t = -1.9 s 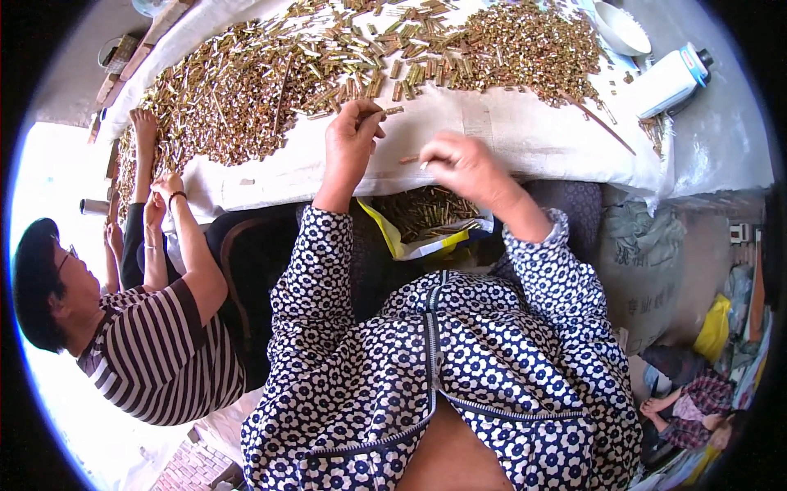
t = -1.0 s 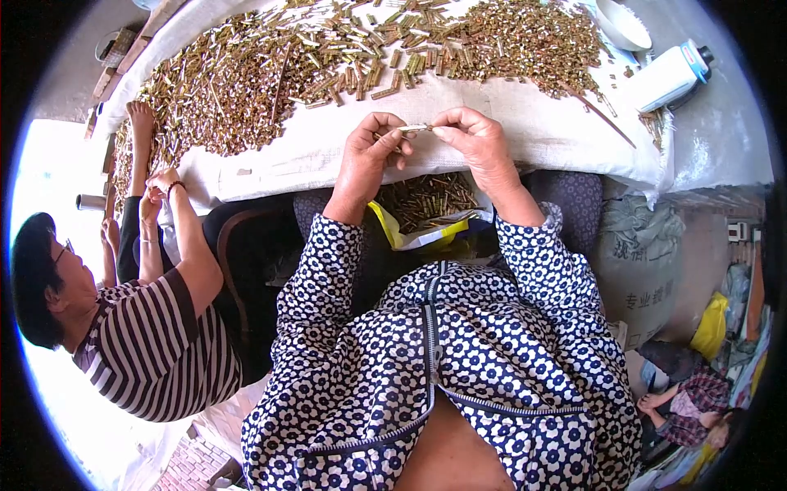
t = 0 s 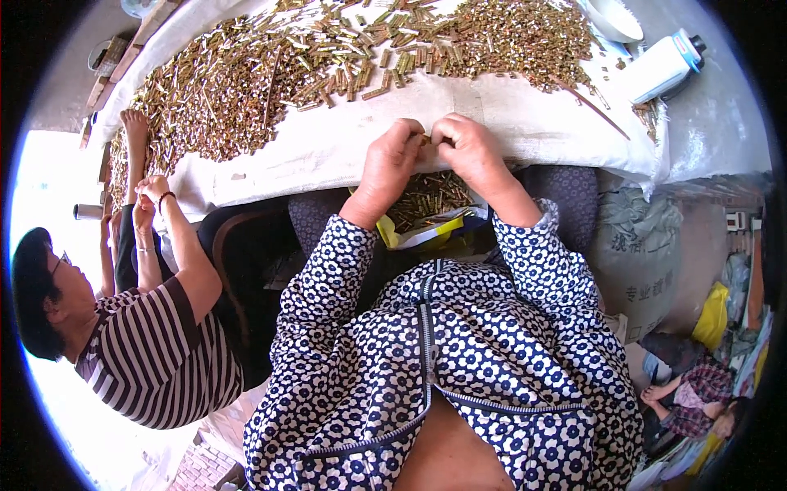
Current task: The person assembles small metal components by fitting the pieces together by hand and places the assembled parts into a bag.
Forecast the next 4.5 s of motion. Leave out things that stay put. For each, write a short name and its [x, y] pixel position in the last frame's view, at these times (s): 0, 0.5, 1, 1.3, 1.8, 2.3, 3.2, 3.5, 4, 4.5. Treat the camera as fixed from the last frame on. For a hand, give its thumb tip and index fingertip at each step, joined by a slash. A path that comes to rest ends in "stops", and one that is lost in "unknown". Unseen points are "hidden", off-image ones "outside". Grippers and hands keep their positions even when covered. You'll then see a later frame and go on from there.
brass-colored metal sleeve: hidden hidden [429, 134] [406, 124] [402, 129] [400, 129] [416, 139] [417, 141] hidden hidden
left hand: [417, 136]/[419, 131] [432, 136]/[435, 129] [421, 126]/[421, 125] [400, 120]/[401, 117] [399, 121]/[398, 117] [385, 127]/[388, 124] [404, 142]/[404, 138] [406, 145]/[406, 142] [417, 165]/[417, 159] [370, 101]/[369, 96]
right hand: [441, 143]/[440, 139] [475, 89]/[476, 78] [475, 82]/[476, 78] [471, 105]/[469, 100] [468, 100]/[467, 95] [429, 131]/[428, 125] [435, 139]/[432, 136] [436, 141]/[434, 140] [455, 134]/[454, 129] [471, 106]/[469, 99]

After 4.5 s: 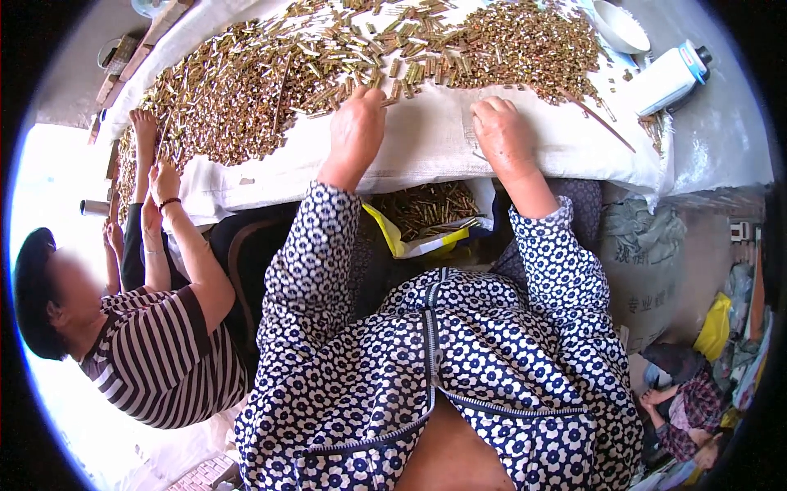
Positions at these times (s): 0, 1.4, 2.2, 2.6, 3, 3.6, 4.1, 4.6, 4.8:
brass-colored metal sleeve: [389, 102] [422, 141] hidden hidden hidden hidden hidden hidden hidden
left hand: [382, 108]/[381, 103] [412, 145]/[413, 141] [444, 151]/[448, 147] [407, 112]/[413, 112] [392, 96]/[386, 90] [413, 133]/[412, 129] [418, 139]/[418, 136] [415, 131]/[418, 130] [417, 131]/[420, 132]
right hand: [480, 116]/[478, 109] [439, 144]/[437, 137] [476, 123]/[472, 114] [485, 94]/[481, 82] [486, 99]/[484, 91] [454, 124]/[454, 121] [444, 135]/[443, 127] [445, 140]/[444, 132] [448, 141]/[445, 137]

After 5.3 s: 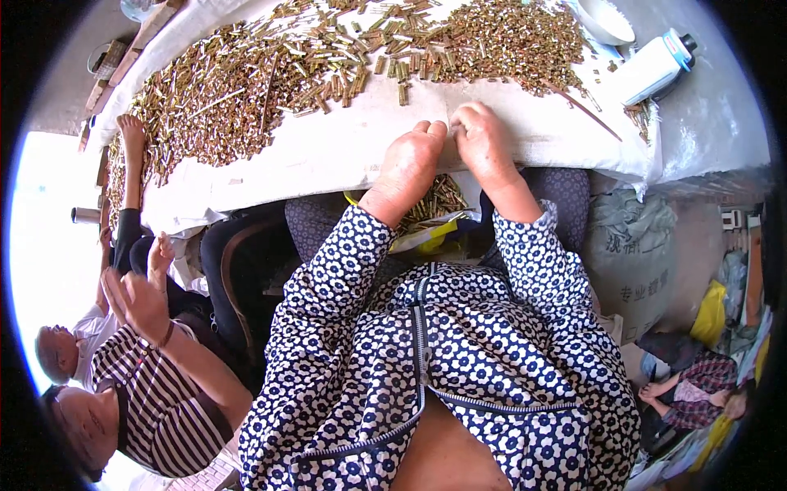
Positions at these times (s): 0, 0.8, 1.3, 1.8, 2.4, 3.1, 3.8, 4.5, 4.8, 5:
brass-colored metal sleeve: hidden [413, 128] [408, 131] [402, 133] [411, 140] [417, 143] [420, 147] hidden hidden hidden
left hand: [428, 145]/[434, 138] [404, 121]/[412, 126] [391, 131]/[391, 135] [387, 128]/[393, 128] [396, 136]/[404, 137] [403, 141]/[410, 140] [409, 145]/[414, 144] [411, 142]/[410, 137] [401, 94]/[395, 82] [403, 103]/[400, 86]
right hand: [461, 127]/[459, 123] [473, 96]/[470, 90] [474, 94]/[473, 88] [423, 137]/[421, 132] [427, 144]/[425, 139] [432, 149]/[429, 147] [435, 152]/[432, 151] [473, 103]/[471, 89] [481, 93]/[478, 85] [476, 102]/[472, 94]

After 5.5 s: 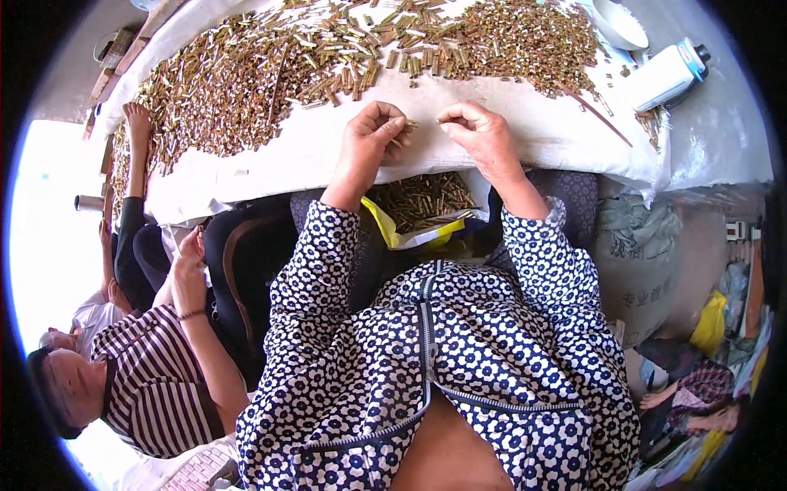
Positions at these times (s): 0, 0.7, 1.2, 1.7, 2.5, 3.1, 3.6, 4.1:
brass-colored metal sleeve: [408, 124] [417, 132] [433, 135] hidden hidden hidden hidden hidden
brass-colored metal sleeve: hidden hidden hidden hidden [394, 95] [399, 111] [404, 127] [409, 129]
left hand: [401, 118]/[402, 121] [403, 127]/[405, 128] [426, 138]/[427, 131] [419, 132]/[424, 125] [385, 97]/[386, 91] [396, 112]/[395, 102] [394, 120]/[397, 120] [392, 119]/[396, 121]
right hand: [445, 128]/[441, 120] [433, 137]/[430, 131] [442, 141]/[439, 134] [475, 88]/[474, 71] [472, 94]/[467, 88] [452, 109]/[446, 101] [426, 135]/[425, 127] [425, 135]/[423, 130]

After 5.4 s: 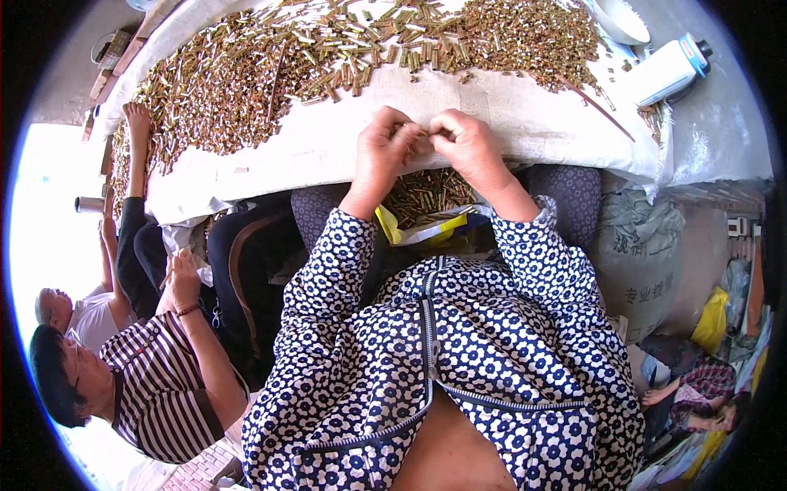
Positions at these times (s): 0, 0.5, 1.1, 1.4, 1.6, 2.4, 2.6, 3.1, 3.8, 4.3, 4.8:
brass-colored metal sleeve: hidden hidden hidden [388, 100] [404, 120] [412, 126] hidden hidden hidden hidden hidden
left hand: [417, 124]/[412, 127] [431, 141]/[425, 134] [364, 80]/[363, 69] [391, 99]/[389, 88] [393, 113]/[394, 114] [396, 120]/[399, 121] [414, 135]/[415, 133] [432, 136]/[437, 129] [362, 93]/[361, 92] [407, 133]/[405, 128] [407, 131]/[408, 129]
right hand: [433, 137]/[431, 130] [466, 91]/[460, 77] [465, 95]/[458, 87] [444, 114]/[439, 107] [427, 123]/[424, 118] [428, 129]/[425, 125] [433, 135]/[428, 128] [474, 81]/[471, 66] [475, 89]/[470, 81] [437, 124]/[434, 116] [436, 130]/[431, 121]

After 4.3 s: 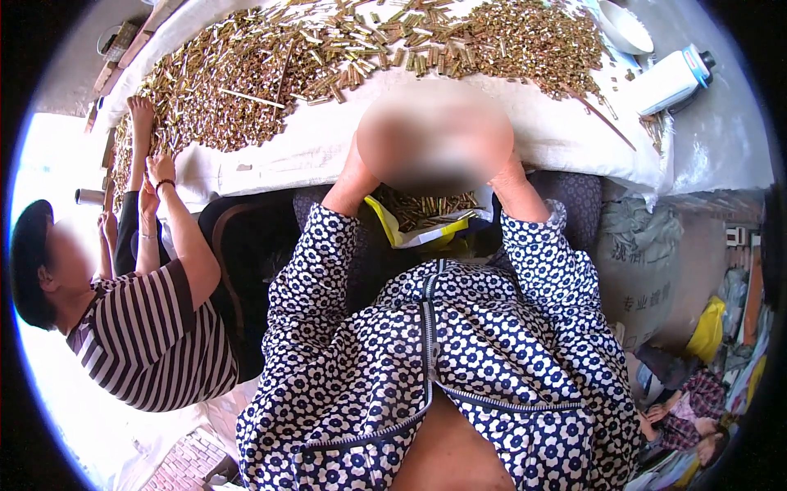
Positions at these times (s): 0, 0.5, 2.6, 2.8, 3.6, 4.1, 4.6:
left hand: [412, 136]/[411, 131] [413, 134]/[414, 133] [381, 73]/[368, 56] [397, 95]/[393, 73] [421, 108]/[419, 102] [405, 125]/[403, 118] [415, 133]/[412, 129]
right hand: [443, 129]/[440, 120] [441, 134]/[437, 126] [454, 84]/[469, 54] [420, 112]/[428, 79] [450, 112]/[444, 102] [453, 116]/[447, 103] [437, 131]/[433, 123]

